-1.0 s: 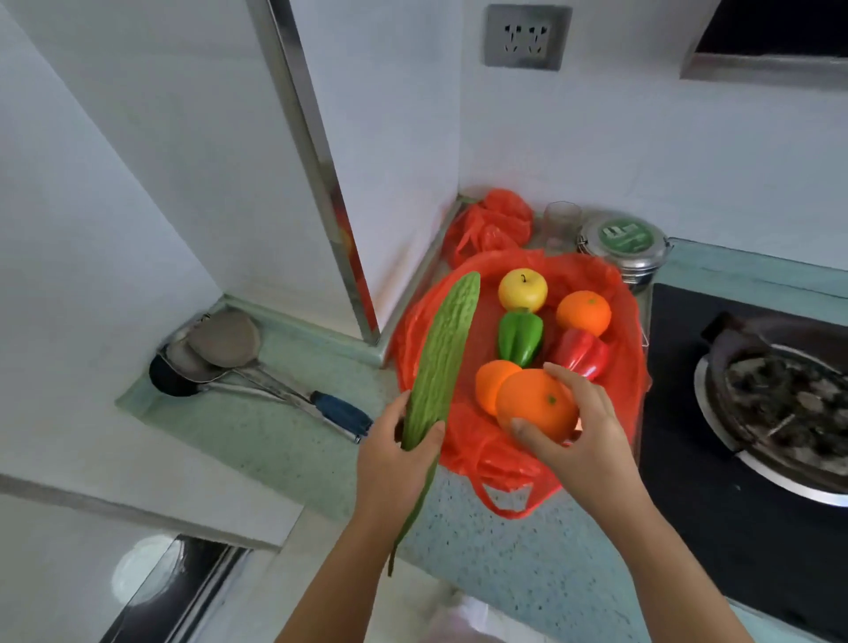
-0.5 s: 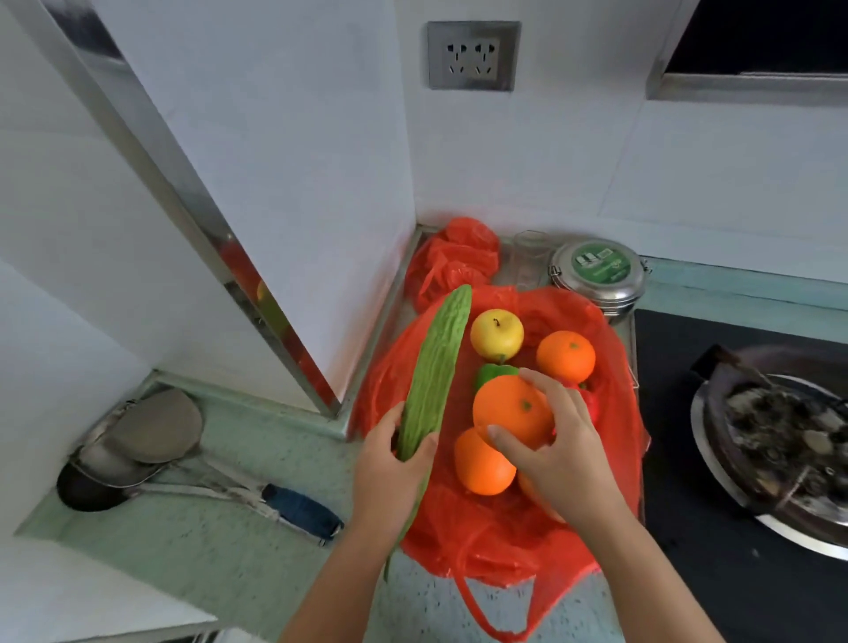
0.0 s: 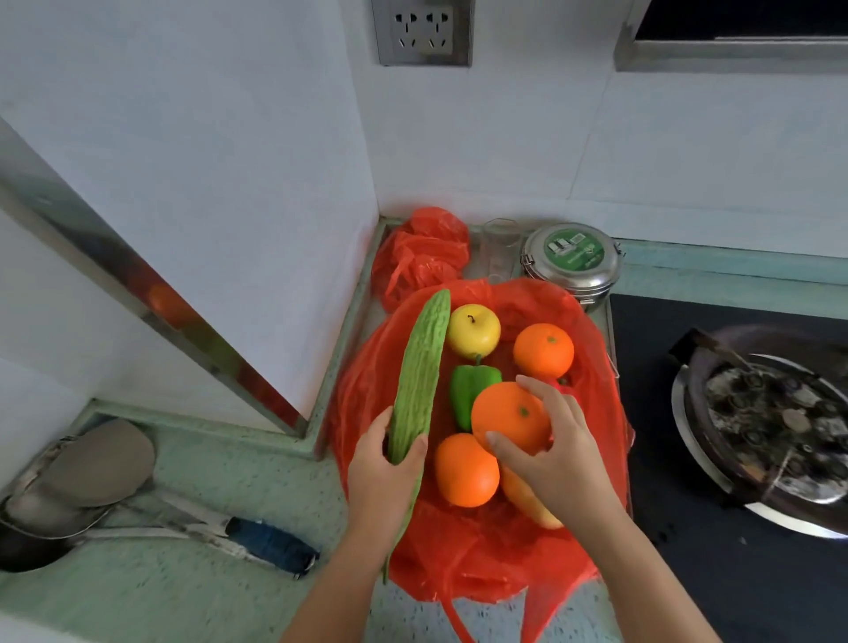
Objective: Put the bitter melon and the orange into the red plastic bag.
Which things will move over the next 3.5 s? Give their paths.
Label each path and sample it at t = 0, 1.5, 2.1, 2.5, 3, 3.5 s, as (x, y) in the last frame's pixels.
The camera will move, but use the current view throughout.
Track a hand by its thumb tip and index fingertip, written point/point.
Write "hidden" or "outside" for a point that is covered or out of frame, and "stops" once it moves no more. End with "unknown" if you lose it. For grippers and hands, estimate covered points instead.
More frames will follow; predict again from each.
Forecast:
orange: (510, 419) (532, 380) (516, 353) (512, 348) (517, 370) (517, 370)
left hand: (423, 433)/(393, 399) (425, 424)/(415, 396) (428, 411)/(420, 384) (430, 408)/(422, 383) (432, 403)/(422, 383) (438, 399)/(428, 379)
right hand: (485, 436)/(512, 372) (510, 398)/(536, 340) (494, 362)/(519, 311) (492, 363)/(516, 312) (498, 384)/(518, 333) (502, 385)/(523, 330)

